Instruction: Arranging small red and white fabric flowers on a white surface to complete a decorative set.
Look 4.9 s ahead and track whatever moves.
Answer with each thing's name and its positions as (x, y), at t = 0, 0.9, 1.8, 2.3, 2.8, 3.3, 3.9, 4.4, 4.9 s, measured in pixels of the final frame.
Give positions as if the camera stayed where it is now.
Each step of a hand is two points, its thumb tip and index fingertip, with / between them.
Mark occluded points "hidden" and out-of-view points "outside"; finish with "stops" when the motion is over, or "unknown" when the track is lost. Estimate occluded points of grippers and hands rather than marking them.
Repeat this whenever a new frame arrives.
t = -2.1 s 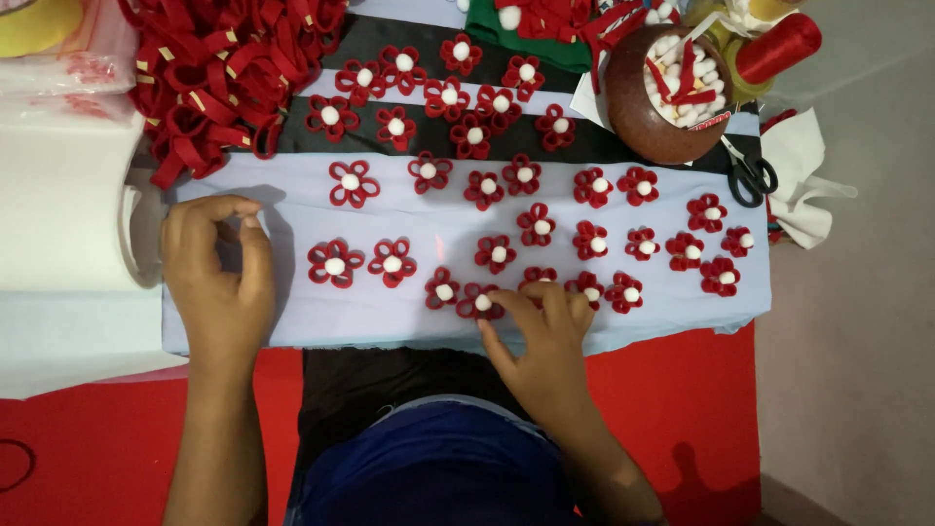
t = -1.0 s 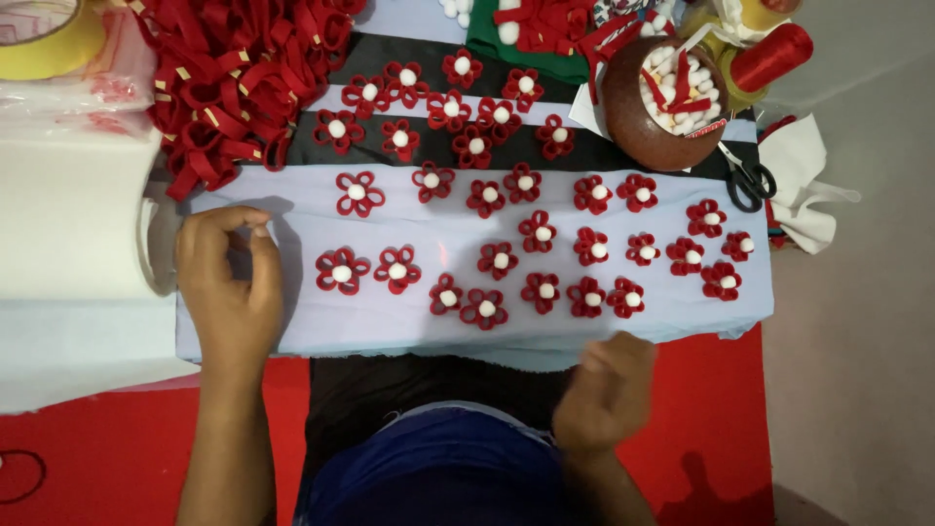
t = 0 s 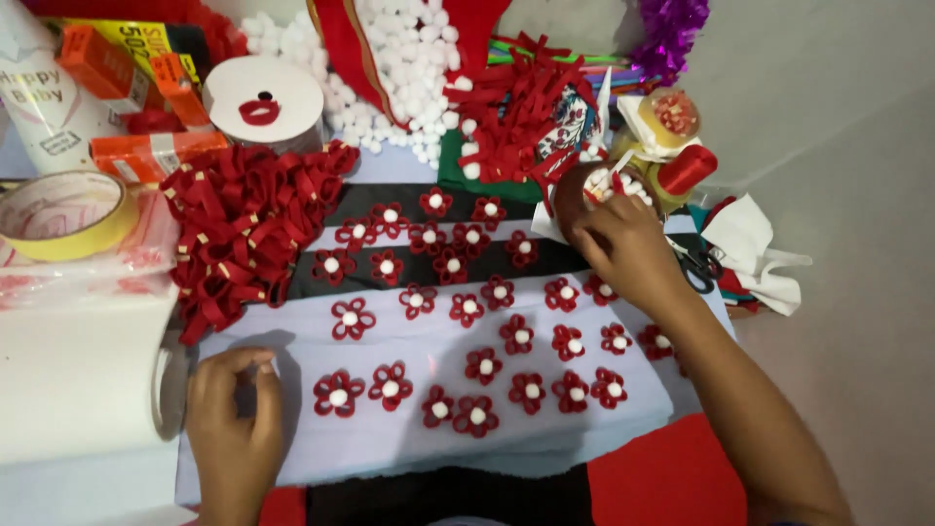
right hand: (579, 232)/(579, 230) (521, 177)/(524, 168) (438, 335)/(429, 325) (437, 316)/(440, 325) (435, 338)/(442, 342) (443, 335)/(427, 334) (445, 319)/(427, 332) (432, 341)/(428, 330) (434, 333)/(428, 331)

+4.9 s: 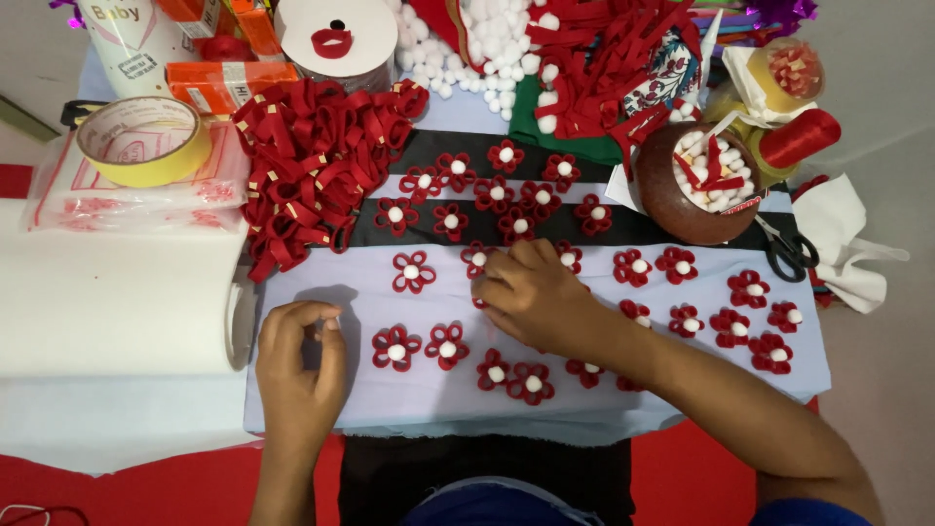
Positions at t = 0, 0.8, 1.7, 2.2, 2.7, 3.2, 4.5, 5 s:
red fabric loop petal: hidden hidden hidden (614, 103) (623, 102) (632, 104) hidden (497, 303)
right hand: (491, 295)/(486, 293) (495, 306)/(487, 287) (604, 118)/(605, 118) (633, 107)/(617, 100) (634, 103)/(638, 100) (635, 93)/(645, 90) (504, 313)/(504, 312) (481, 310)/(502, 293)

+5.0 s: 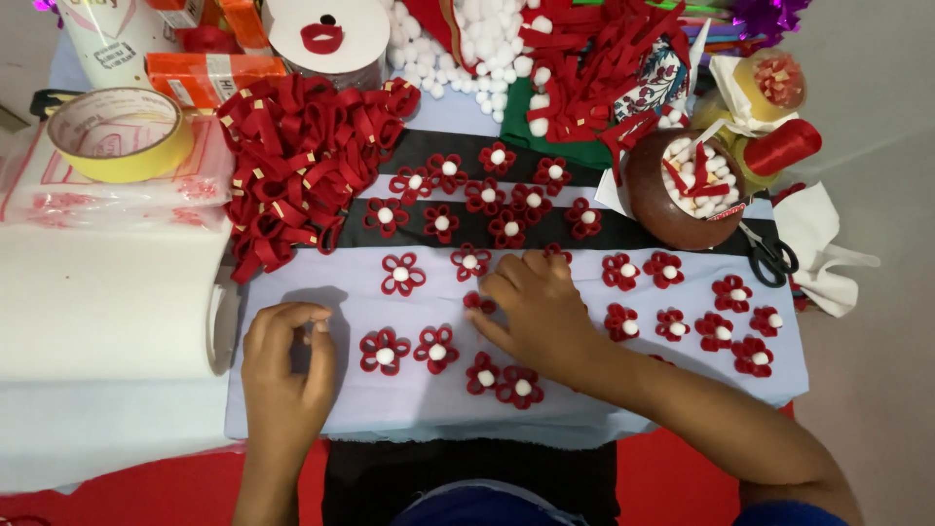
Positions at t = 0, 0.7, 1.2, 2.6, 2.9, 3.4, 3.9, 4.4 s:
right hand: (471, 313)/(493, 295) (465, 295)/(486, 284) (609, 171)/(617, 185) (487, 307)/(491, 307) (490, 305)/(494, 309) (495, 312)/(494, 302) (629, 154)/(624, 161) (560, 140)/(552, 126)

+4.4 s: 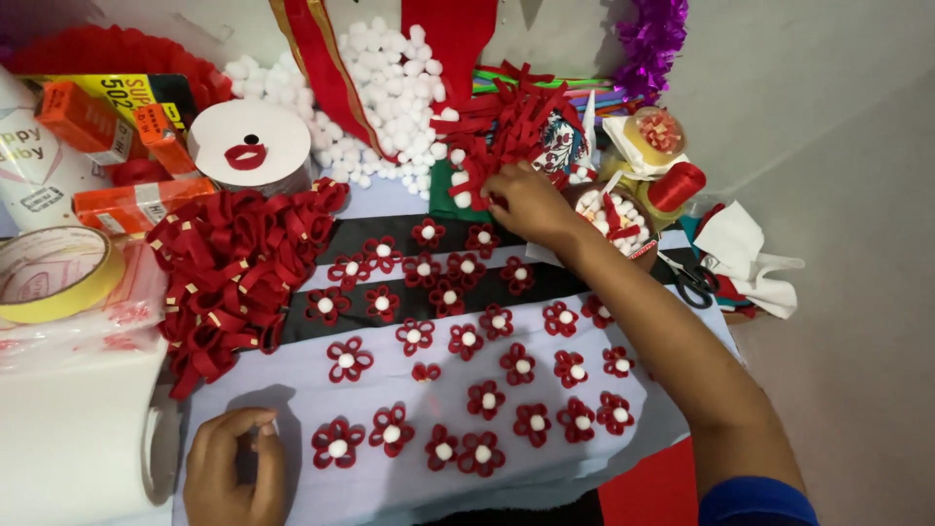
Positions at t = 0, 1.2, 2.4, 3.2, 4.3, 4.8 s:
red fabric loop petal: hidden (490, 206) (429, 387) (422, 389) stops
left hand: (262, 429)/(271, 415) (266, 424)/(276, 413) (273, 417)/(285, 411) (278, 422)/(290, 413) (273, 431)/(279, 414) (267, 423)/(278, 412)
right hand: (492, 206)/(483, 195) (497, 211)/(495, 210) (432, 387)/(432, 382) (426, 389)/(435, 386) (551, 187)/(545, 190) (524, 185)/(522, 182)

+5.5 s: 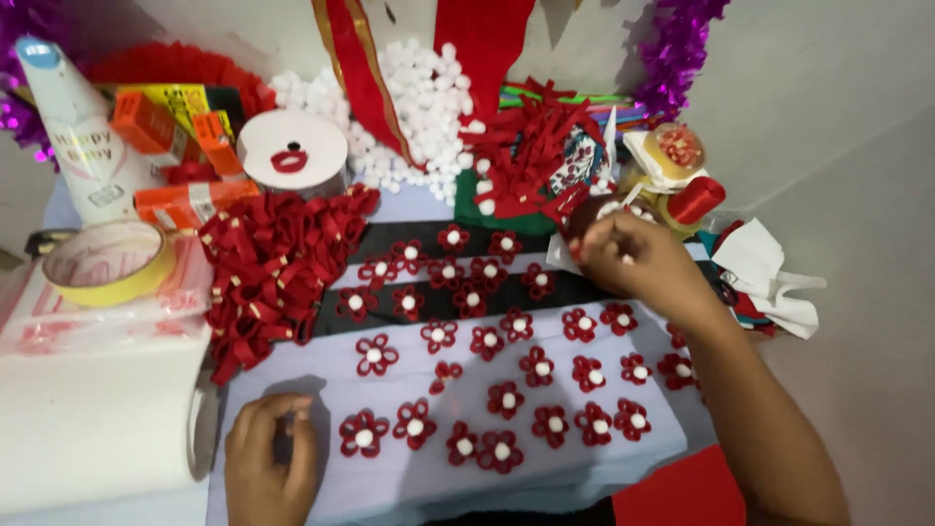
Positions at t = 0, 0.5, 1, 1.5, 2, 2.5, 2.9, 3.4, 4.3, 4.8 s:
red fabric loop petal: (576, 248) (476, 393) (459, 388) (464, 387) (459, 394) stops
red fabric loop petal: hidden hidden hidden hidden hidden hidden hidden hidden (517, 270) (479, 361)
right hand: (581, 248)/(584, 254) (484, 398)/(488, 395) (470, 390)/(473, 389) (468, 400)/(472, 386) (583, 255)/(579, 262) (522, 201)/(531, 193) (523, 203)/(518, 201) (522, 204)/(518, 200) (507, 272)/(509, 264) (483, 366)/(481, 358)

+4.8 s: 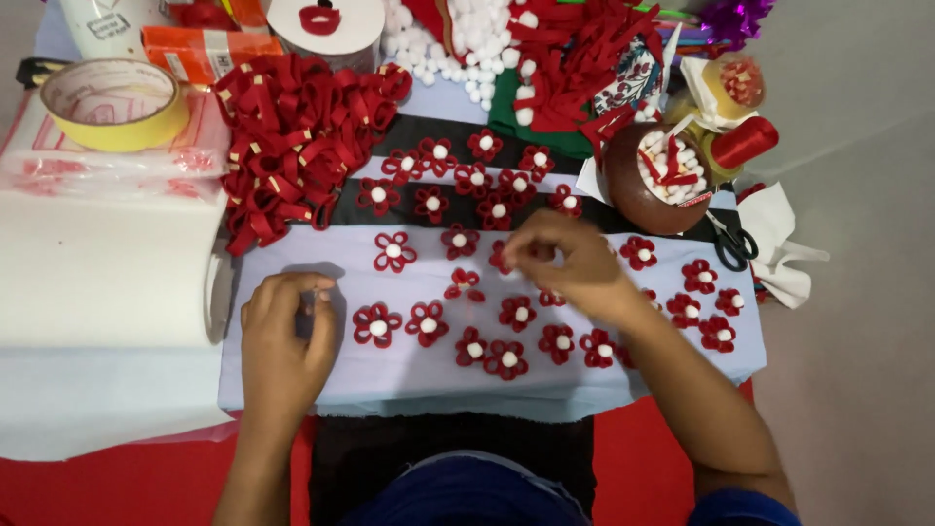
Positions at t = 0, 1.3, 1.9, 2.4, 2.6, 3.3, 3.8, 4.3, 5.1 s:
red fabric loop petal: (504, 260) (461, 299) stops
small white pom-pom: hidden hidden hidden hidden hidden (668, 146) (514, 257) (465, 288) (464, 294)
left hand: (324, 295)/(332, 289) (325, 293)/(336, 290) (310, 298)/(316, 288) (303, 297)/(313, 285) (302, 296)/(312, 282) (301, 293)/(309, 281) (317, 297)/(327, 284) (320, 296)/(329, 291) (304, 303)/(313, 290)
right hand: (507, 266)/(506, 259) (503, 287)/(502, 283) (696, 164)/(686, 160) (668, 159)/(660, 154) (665, 162)/(664, 160) (667, 142)/(664, 136) (520, 268)/(514, 253) (464, 294)/(461, 285) (790, 378)/(787, 374)

